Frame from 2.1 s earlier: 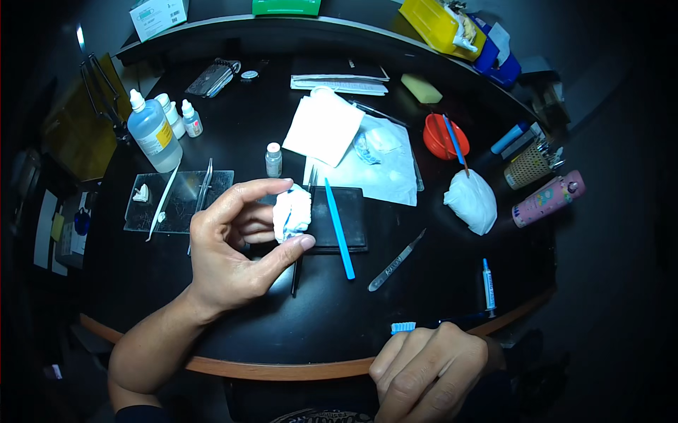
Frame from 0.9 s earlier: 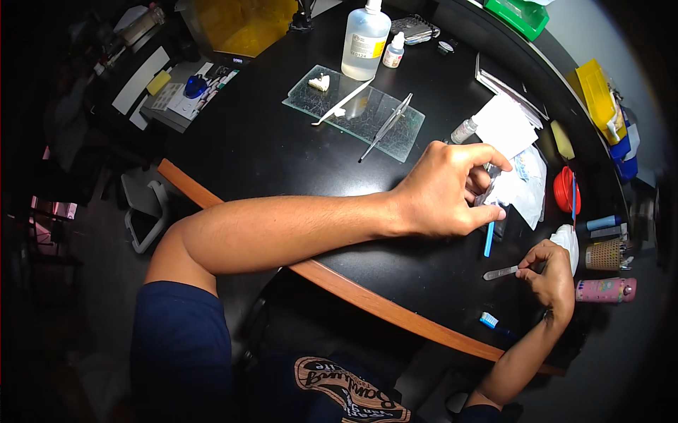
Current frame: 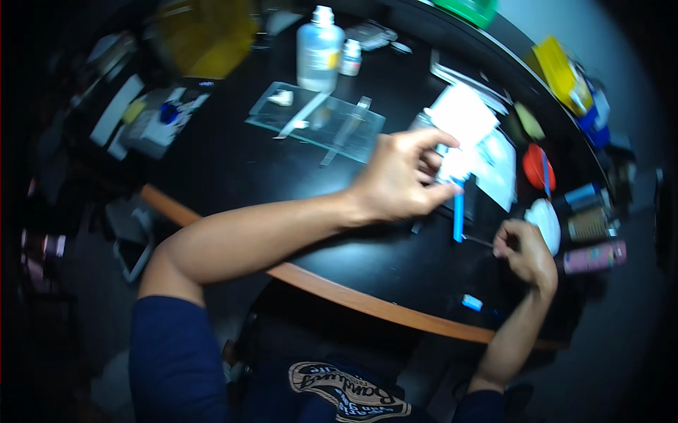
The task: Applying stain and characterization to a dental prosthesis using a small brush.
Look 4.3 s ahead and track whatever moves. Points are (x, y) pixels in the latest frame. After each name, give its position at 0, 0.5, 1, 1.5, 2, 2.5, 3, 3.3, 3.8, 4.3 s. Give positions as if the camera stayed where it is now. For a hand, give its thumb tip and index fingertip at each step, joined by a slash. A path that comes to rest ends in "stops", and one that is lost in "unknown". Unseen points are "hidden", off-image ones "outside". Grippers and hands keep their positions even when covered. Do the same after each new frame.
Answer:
white dental model with blue markings: (457, 165) (460, 161) (452, 163) (461, 184) (463, 189) (464, 190) (463, 190) (463, 190) (457, 188) (470, 190)
metal scalpel: (487, 244) (549, 196) (500, 249) (496, 249) (496, 255) (496, 256) (496, 256) (495, 255) (492, 252) (504, 231)
left hand: (452, 187)/(455, 146) (457, 182)/(467, 141) (451, 184)/(461, 141) (454, 205)/(468, 158) (456, 208)/(468, 163) (457, 212)/(469, 163) (457, 212)/(469, 163) (458, 214)/(469, 163) (452, 211)/(462, 163) (462, 216)/(466, 167)
right hand: (499, 246)/(502, 244) (533, 199)/(538, 198) (480, 211)/(488, 207) (473, 218)/(488, 214) (475, 218)/(485, 219) (476, 220)/(486, 220) (476, 220)/(485, 223) (475, 219)/(484, 222) (470, 217)/(481, 219) (482, 218)/(490, 221)

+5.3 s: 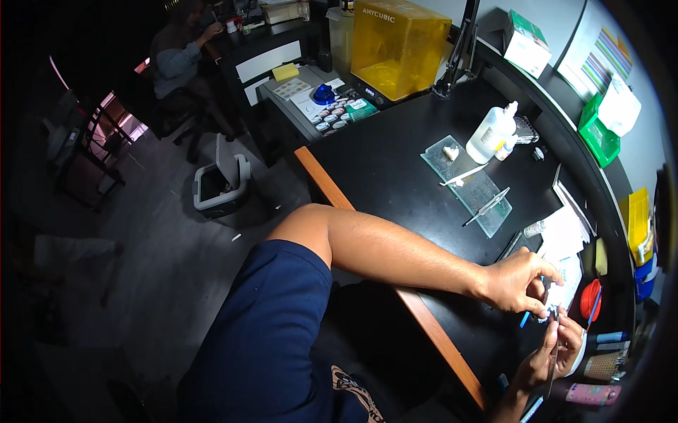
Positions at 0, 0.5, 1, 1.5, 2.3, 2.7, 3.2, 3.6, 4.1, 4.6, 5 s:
white dental model with blue markings: (555, 297) (556, 297) (552, 304) (543, 313) (526, 304) (524, 307) (527, 304) (530, 306) stops
metal scalpel: (554, 349) (556, 350) (557, 353) (555, 350) (539, 360) (536, 362) (536, 362) (539, 363) stops
left hand: (538, 312)/(555, 280) (541, 311)/(559, 275) (540, 315)/(555, 285) (534, 327)/(549, 292) (526, 323)/(529, 288) (526, 319)/(528, 291) (526, 321)/(530, 291) (526, 324)/(535, 293) (524, 321)/(541, 294) (521, 319)/(545, 293) (523, 316)/(547, 292)
right hand: (556, 325)/(559, 324) (556, 329)/(560, 329) (557, 330)/(560, 330) (551, 336)/(559, 338) (536, 327)/(544, 332) (535, 325)/(541, 334) (535, 327)/(542, 334) (535, 327)/(544, 334) (536, 330)/(544, 335) (537, 331)/(546, 333) (539, 327)/(547, 331)

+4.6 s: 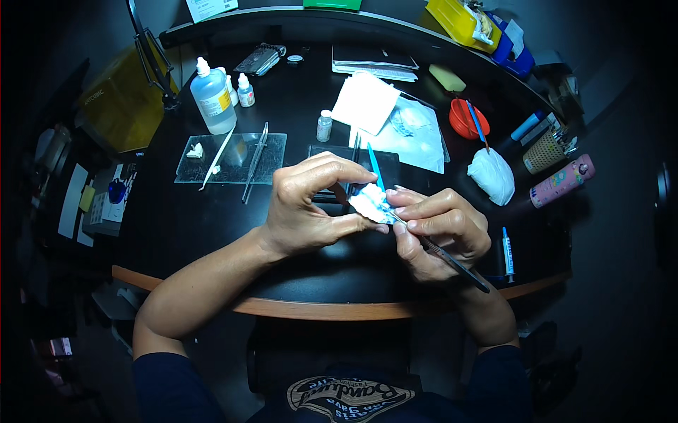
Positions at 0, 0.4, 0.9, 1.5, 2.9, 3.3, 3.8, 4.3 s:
metal scalpel: (435, 250) (439, 245) (441, 242) (442, 244) (441, 237) stops
left hand: (375, 222)/(372, 179) (375, 218)/(374, 175) (375, 221)/(378, 171) (374, 224)/(382, 166) (373, 216)/(381, 161) (373, 213)/(369, 156) (370, 219)/(371, 177) (368, 218)/(375, 177)
right hand: (397, 224)/(408, 219) (397, 217)/(409, 215) (402, 213)/(412, 211) (398, 216)/(409, 215) (403, 207)/(414, 206) stops

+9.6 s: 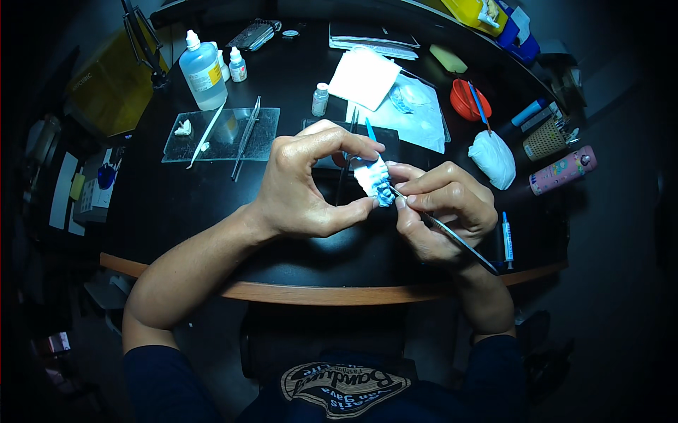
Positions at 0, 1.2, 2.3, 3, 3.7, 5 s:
white dental model with blue markings: (373, 181) (372, 182) (374, 184) (367, 171) (342, 155) (235, 305)
metal scalpel: (442, 227) (447, 219) (446, 219) (493, 173) (439, 177) (439, 195)
blue and black toothbrush: (440, 261) (440, 261) (440, 261) (440, 261) (440, 261) (468, 295)
left hand: (364, 201)/(375, 155) (361, 202)/(374, 157) (364, 203)/(376, 157) (350, 183)/(368, 138) (322, 167)/(375, 141) (205, 288)/(244, 275)
right hand: (402, 199)/(411, 198) (406, 196)/(414, 195) (406, 195)/(416, 196) (467, 152)/(462, 167) (438, 182)/(445, 185) (452, 250)/(453, 241)

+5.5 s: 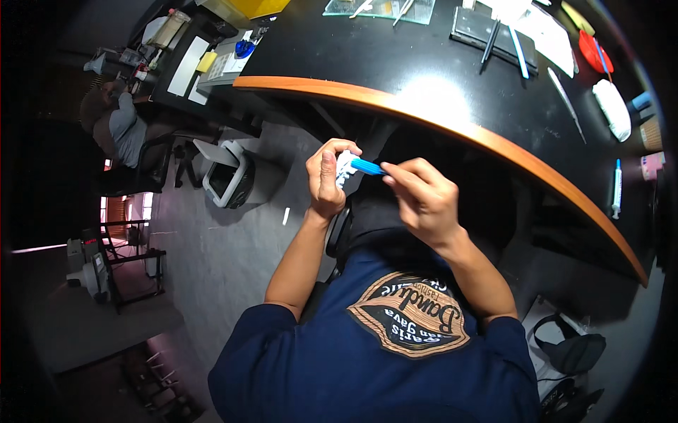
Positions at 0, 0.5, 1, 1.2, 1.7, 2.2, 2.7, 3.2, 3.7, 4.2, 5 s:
white dental model with blue markings: (344, 168) (339, 173) (343, 173) (344, 175) (340, 172) (340, 174) (334, 168) (345, 169) (350, 175) (354, 177) (364, 172)
blue and black toothbrush: (394, 177) (373, 186) (390, 180) (384, 179) (379, 193) (393, 176) (387, 180) (393, 179) (398, 177) (392, 189) (412, 166)
left hand: (326, 147)/(355, 150) (315, 154)/(344, 158) (322, 156)/(348, 158) (326, 156)/(350, 158) (324, 154)/(345, 154) (322, 158)/(349, 158) (310, 148)/(344, 148) (320, 147)/(354, 153) (331, 156)/(356, 158) (338, 163)/(359, 160) (348, 151)/(373, 152)
right hand: (393, 180)/(387, 165) (372, 184)/(363, 171) (382, 178)/(379, 170) (378, 181)/(376, 172) (375, 192)/(373, 182) (387, 176)/(385, 168) (382, 180)/(380, 171) (390, 178)/(389, 170) (393, 176)/(393, 168) (387, 187)/(384, 180) (408, 168)/(406, 160)

